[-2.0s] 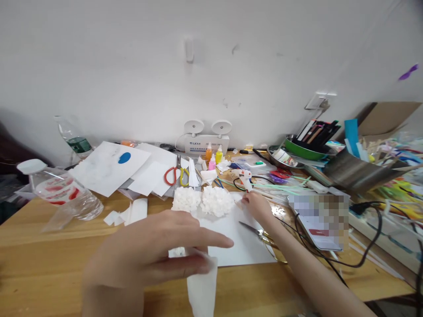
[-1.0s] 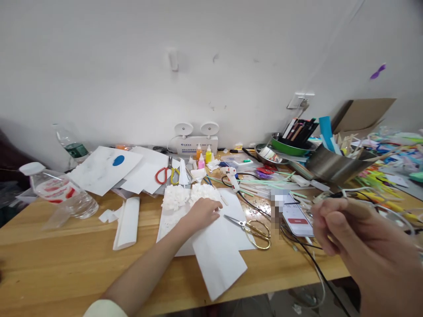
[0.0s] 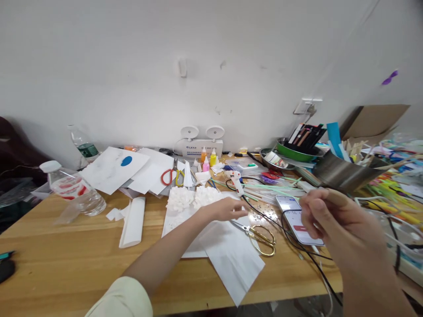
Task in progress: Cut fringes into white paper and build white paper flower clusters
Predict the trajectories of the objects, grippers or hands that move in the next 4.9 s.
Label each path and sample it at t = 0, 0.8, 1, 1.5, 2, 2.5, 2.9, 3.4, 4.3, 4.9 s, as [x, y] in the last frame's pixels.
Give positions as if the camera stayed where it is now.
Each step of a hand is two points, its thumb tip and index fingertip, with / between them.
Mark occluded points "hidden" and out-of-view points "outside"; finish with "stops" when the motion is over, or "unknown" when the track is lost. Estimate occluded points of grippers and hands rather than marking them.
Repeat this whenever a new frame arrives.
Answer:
left hand: [248, 215]/[251, 213] [140, 153]/[147, 170] [176, 165]/[178, 181] [202, 177]/[217, 181] [210, 182]/[227, 185] [211, 210]/[216, 192] [216, 218]/[223, 215] [147, 201]/[144, 204] [144, 204]/[152, 204] [144, 200]/[146, 204]
right hand: [311, 201]/[308, 203] [257, 193]/[258, 198] [238, 194]/[237, 199] [214, 192]/[214, 197] [209, 199]/[207, 206] [224, 197]/[221, 203] [225, 214]/[215, 221] [254, 223]/[248, 222] [271, 235]/[268, 228] [270, 235]/[268, 229]

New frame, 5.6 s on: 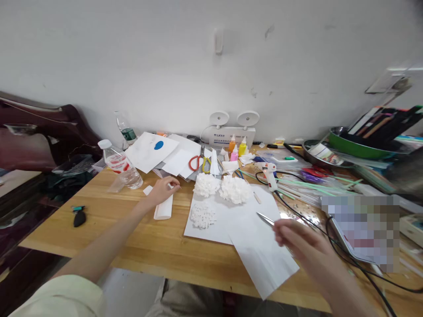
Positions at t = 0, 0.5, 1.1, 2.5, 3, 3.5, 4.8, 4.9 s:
white tissue paper sheet: [261, 256] [261, 256] [261, 256] [261, 256] [261, 256] [265, 244] [233, 194] [239, 206]
gold-handled scissors: [270, 221] [270, 221] [270, 221] [270, 221] [270, 221] [270, 221] [299, 225] [283, 219]
left hand: [179, 186]/[179, 186] [182, 188]/[180, 190] [170, 191]/[171, 190] [177, 191]/[187, 190] [176, 192]/[178, 190] outside/[263, 290] [222, 212]/[224, 209] [227, 227]/[229, 219]
right hand: [280, 227]/[274, 225] [183, 191]/[182, 192] [182, 184]/[178, 181] [312, 221]/[303, 223] [284, 291]/[268, 268] [282, 277]/[273, 266] [285, 217]/[277, 229] [284, 215]/[270, 229]

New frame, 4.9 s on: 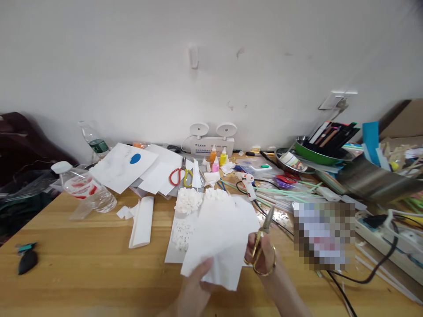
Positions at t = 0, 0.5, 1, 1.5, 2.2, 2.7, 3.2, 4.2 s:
white tissue paper sheet: [218, 240] [219, 241] [203, 164] [199, 163] [200, 165] [205, 165] [210, 168] [213, 171]
gold-handled scissors: [262, 240] [256, 206] [238, 188] [223, 210] [221, 210] [220, 211] [223, 209] [224, 208]
left hand: [210, 255]/[212, 244] [208, 243]/[210, 231] [188, 175]/[192, 165] [189, 174]/[200, 163] [188, 172]/[199, 161] [194, 175]/[208, 166] [200, 177]/[221, 173] [203, 177]/[218, 171]
right hand: [263, 234]/[252, 248] [237, 209]/[240, 210] [231, 192]/[222, 190] [212, 212]/[211, 211] [210, 212]/[211, 216] [211, 213]/[211, 216] [213, 210]/[215, 214] [215, 208]/[218, 215]

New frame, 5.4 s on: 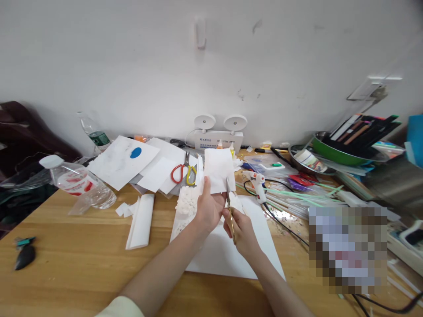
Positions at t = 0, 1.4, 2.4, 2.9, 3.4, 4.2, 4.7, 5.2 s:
white tissue paper sheet: [219, 171] [227, 179] [227, 178] [230, 184] [231, 187] [230, 184] stops
gold-handled scissors: [231, 211] [239, 208] [238, 207] [244, 212] [248, 210] [247, 208] stops
left hand: [207, 176]/[222, 169] [218, 183]/[234, 182] [217, 181]/[235, 183] [224, 187]/[233, 187] [228, 189]/[237, 199] unknown
right hand: [223, 209]/[227, 226] [234, 205]/[237, 223] [233, 205]/[233, 223] [237, 206]/[235, 222] [242, 204]/[234, 219] [243, 201]/[242, 227] [242, 201]/[237, 221] [241, 200]/[234, 215]

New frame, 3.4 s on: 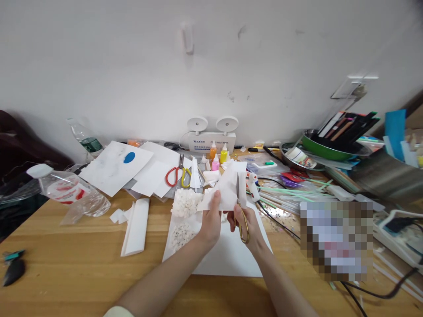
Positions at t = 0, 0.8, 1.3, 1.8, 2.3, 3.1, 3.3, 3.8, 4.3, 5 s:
white tissue paper sheet: [223, 188] [222, 185] [221, 184] [222, 184] [213, 188] [207, 197] [210, 199] stops
right hand: [234, 203]/[228, 219] [235, 200]/[235, 226] [234, 201]/[231, 221] [233, 200]/[227, 215] [238, 211]/[240, 237] [229, 216]/[226, 225] [229, 216]/[232, 230] [228, 212]/[230, 225] [226, 210]/[232, 227] [225, 209]/[232, 226]

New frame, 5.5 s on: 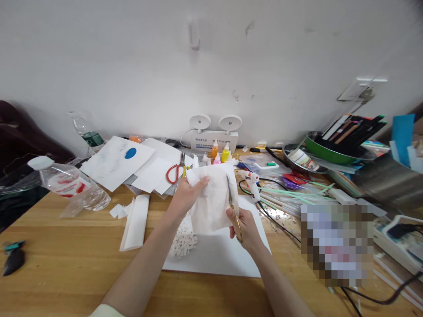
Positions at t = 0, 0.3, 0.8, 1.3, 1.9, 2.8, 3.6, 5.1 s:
white tissue paper sheet: [212, 198] [212, 198] [215, 200] [215, 203] [215, 204] [214, 204] [209, 207] [205, 226]
gold-handled scissors: [233, 209] [233, 209] [236, 208] [239, 210] [239, 209] [239, 209] [231, 215] [225, 220]
left hand: [210, 177]/[209, 177] [210, 177]/[209, 177] [215, 181]/[213, 182] [217, 186]/[213, 186] [218, 186]/[214, 187] [217, 185]/[215, 186] [214, 188]/[220, 191] [212, 204]/[217, 208]
right hand: [225, 207]/[232, 225] [226, 207]/[232, 227] [229, 210]/[231, 225] [230, 209]/[234, 228] [230, 207]/[236, 229] [230, 204]/[238, 228] [226, 222]/[233, 235] [218, 230]/[223, 232]

